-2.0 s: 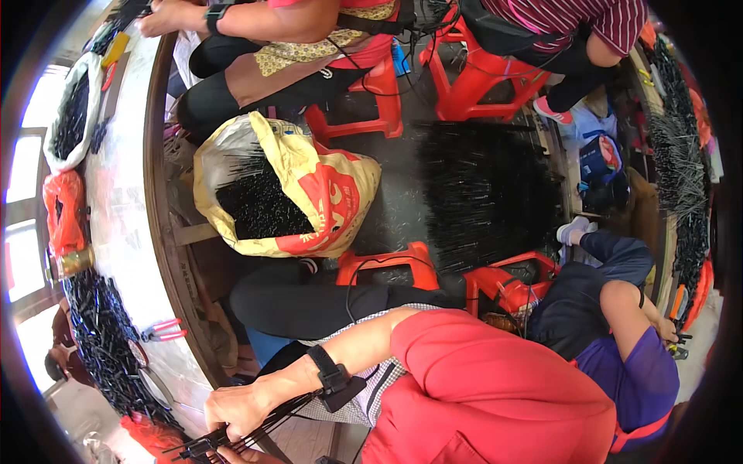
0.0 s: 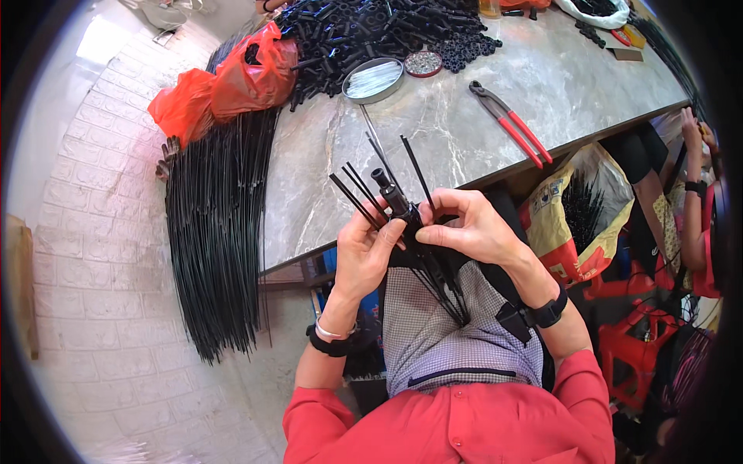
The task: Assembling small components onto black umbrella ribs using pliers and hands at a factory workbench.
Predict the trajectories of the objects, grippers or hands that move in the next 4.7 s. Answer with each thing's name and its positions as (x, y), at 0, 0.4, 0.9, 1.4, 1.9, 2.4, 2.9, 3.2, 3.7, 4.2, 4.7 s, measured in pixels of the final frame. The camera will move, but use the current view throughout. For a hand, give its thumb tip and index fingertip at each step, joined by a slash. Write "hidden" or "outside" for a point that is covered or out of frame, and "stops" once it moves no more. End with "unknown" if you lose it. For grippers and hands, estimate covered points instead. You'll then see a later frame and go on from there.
black umbrella rib assembly with runner: (412, 238) (414, 231) (426, 224) (425, 231) (413, 239) (412, 243) (415, 244) (410, 241) (405, 246) (413, 263) (439, 262)
left hand: (399, 221)/(396, 201) (400, 214)/(401, 194) (411, 204)/(413, 188) (406, 212)/(403, 196) (398, 220)/(393, 202) (399, 232)/(392, 202) (403, 234)/(395, 201) (397, 226)/(391, 199) (395, 229)/(392, 208) (397, 252)/(397, 223) (428, 260)/(424, 228)
right hand: (422, 237)/(428, 225) (425, 220)/(425, 211) (437, 215)/(436, 209) (429, 219)/(430, 211) (417, 225)/(420, 218) (412, 226)/(418, 215) (414, 224)/(418, 212) (406, 223)/(411, 211) (418, 237)/(432, 223) (418, 250)/(416, 235) (449, 251)/(450, 246)

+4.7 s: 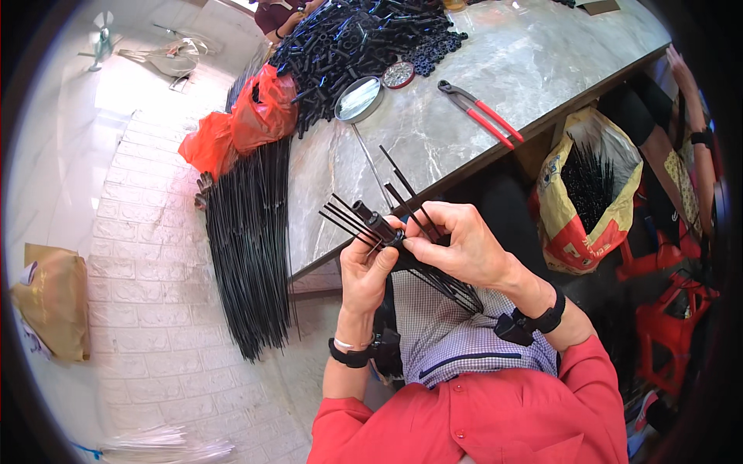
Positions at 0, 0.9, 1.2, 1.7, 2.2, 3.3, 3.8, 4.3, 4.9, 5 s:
black umbrella rib assembly with runner: (407, 252) (424, 252) (417, 246) (410, 250) (415, 262) (434, 221) (426, 242) (416, 259) (399, 260) (398, 257)
left hand: (395, 250)/(395, 224) (414, 254)/(412, 226) (402, 243)/(399, 215) (395, 248)/(398, 223) (409, 263)/(406, 241) (409, 201)/(405, 182) (420, 252)/(403, 215) (404, 254)/(398, 228) (395, 246)/(393, 219) (393, 242)/(392, 216)
right hand: (413, 241)/(416, 236) (422, 244)/(430, 215) (430, 244)/(422, 227) (418, 242)/(418, 237) (420, 254)/(425, 238) (448, 235)/(442, 237) (419, 250)/(439, 249) (416, 272)/(436, 261) (412, 258)/(413, 247) (408, 256)/(410, 244)

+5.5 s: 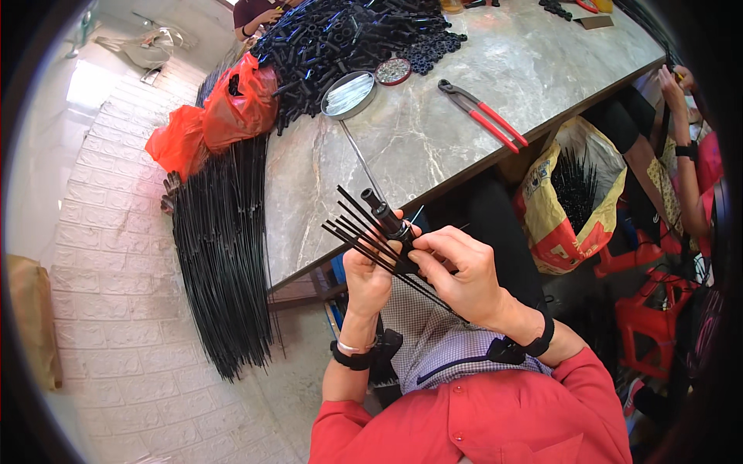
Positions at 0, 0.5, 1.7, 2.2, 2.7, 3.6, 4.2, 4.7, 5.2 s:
black umbrella rib assembly with runner: (402, 256) (396, 255) (384, 241) hidden hidden (341, 325) (304, 293) (395, 279) (376, 271)
right hand: (418, 256)/(419, 245) (413, 255)/(414, 240) (411, 254)/(404, 237) (465, 256)/(464, 240) (483, 271)/(485, 270) (542, 288)/(547, 285) (524, 258)/(521, 248) (417, 284)/(422, 256) (390, 272)/(385, 244)

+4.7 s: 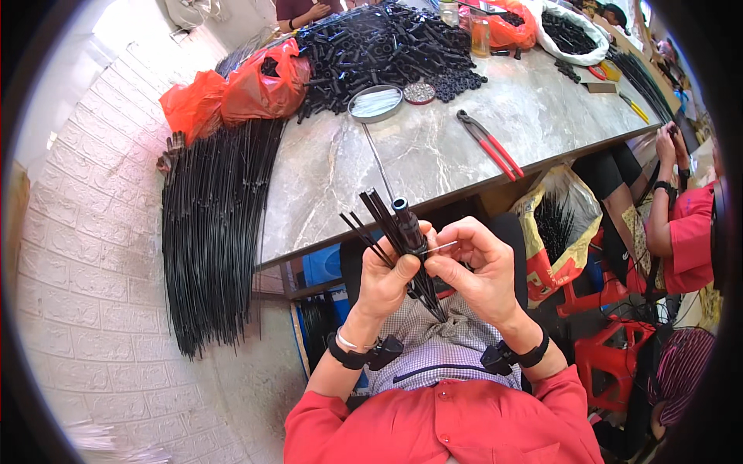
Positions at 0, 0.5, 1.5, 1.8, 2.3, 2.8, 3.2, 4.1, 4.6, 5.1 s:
black umbrella rib assembly with runner: (411, 258) (390, 252) (404, 250) (408, 250) (416, 252) (395, 247) (325, 281) (395, 237) (385, 235) (379, 236)
red-handled pliers: (489, 143) (489, 143) (489, 143) (489, 143) (489, 143) (483, 140) (476, 141) (466, 292) (453, 285) (449, 284)
left hand: (413, 261)/(422, 222) (381, 249)/(400, 225) (392, 236)/(418, 228) (389, 230)/(422, 235) (395, 229)/(429, 233) (385, 229)/(416, 235) (265, 286)/(336, 264) (372, 245)/(419, 215) (365, 247)/(414, 216) (357, 247)/(407, 215)
right hand: (430, 264)/(437, 240) (402, 255)/(402, 229) (420, 242)/(426, 232) (425, 248)/(428, 239) (443, 238)/(439, 232) (476, 168)/(488, 149) (477, 152)/(489, 146) (500, 304)/(469, 297) (484, 299)/(457, 297) (482, 298)/(455, 295)

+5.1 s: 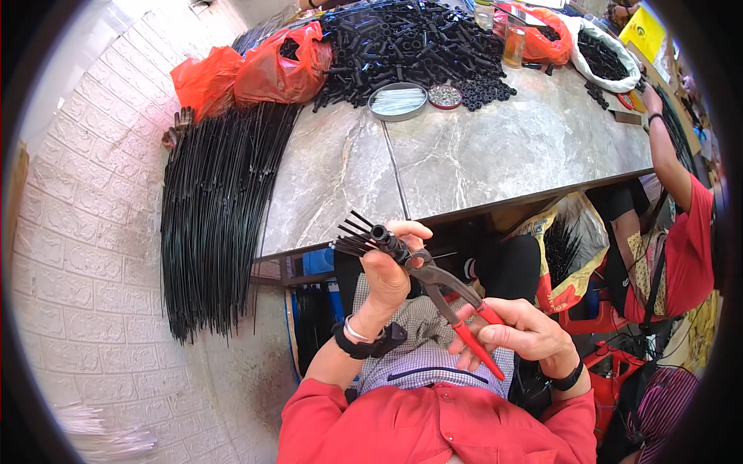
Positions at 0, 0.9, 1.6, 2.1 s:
black umbrella rib assembly with runner: (391, 252) (399, 237) (394, 221) (392, 234)
red-handled pliers: (455, 309) (445, 288) (443, 271) (507, 174)
left hand: (368, 265)/(422, 231) (373, 227)/(431, 230) (366, 200)/(413, 206) (364, 208)/(403, 224)
right hand: (485, 329)/(459, 320) (452, 320)/(452, 289) (444, 297)/(446, 267) (512, 197)/(515, 177)

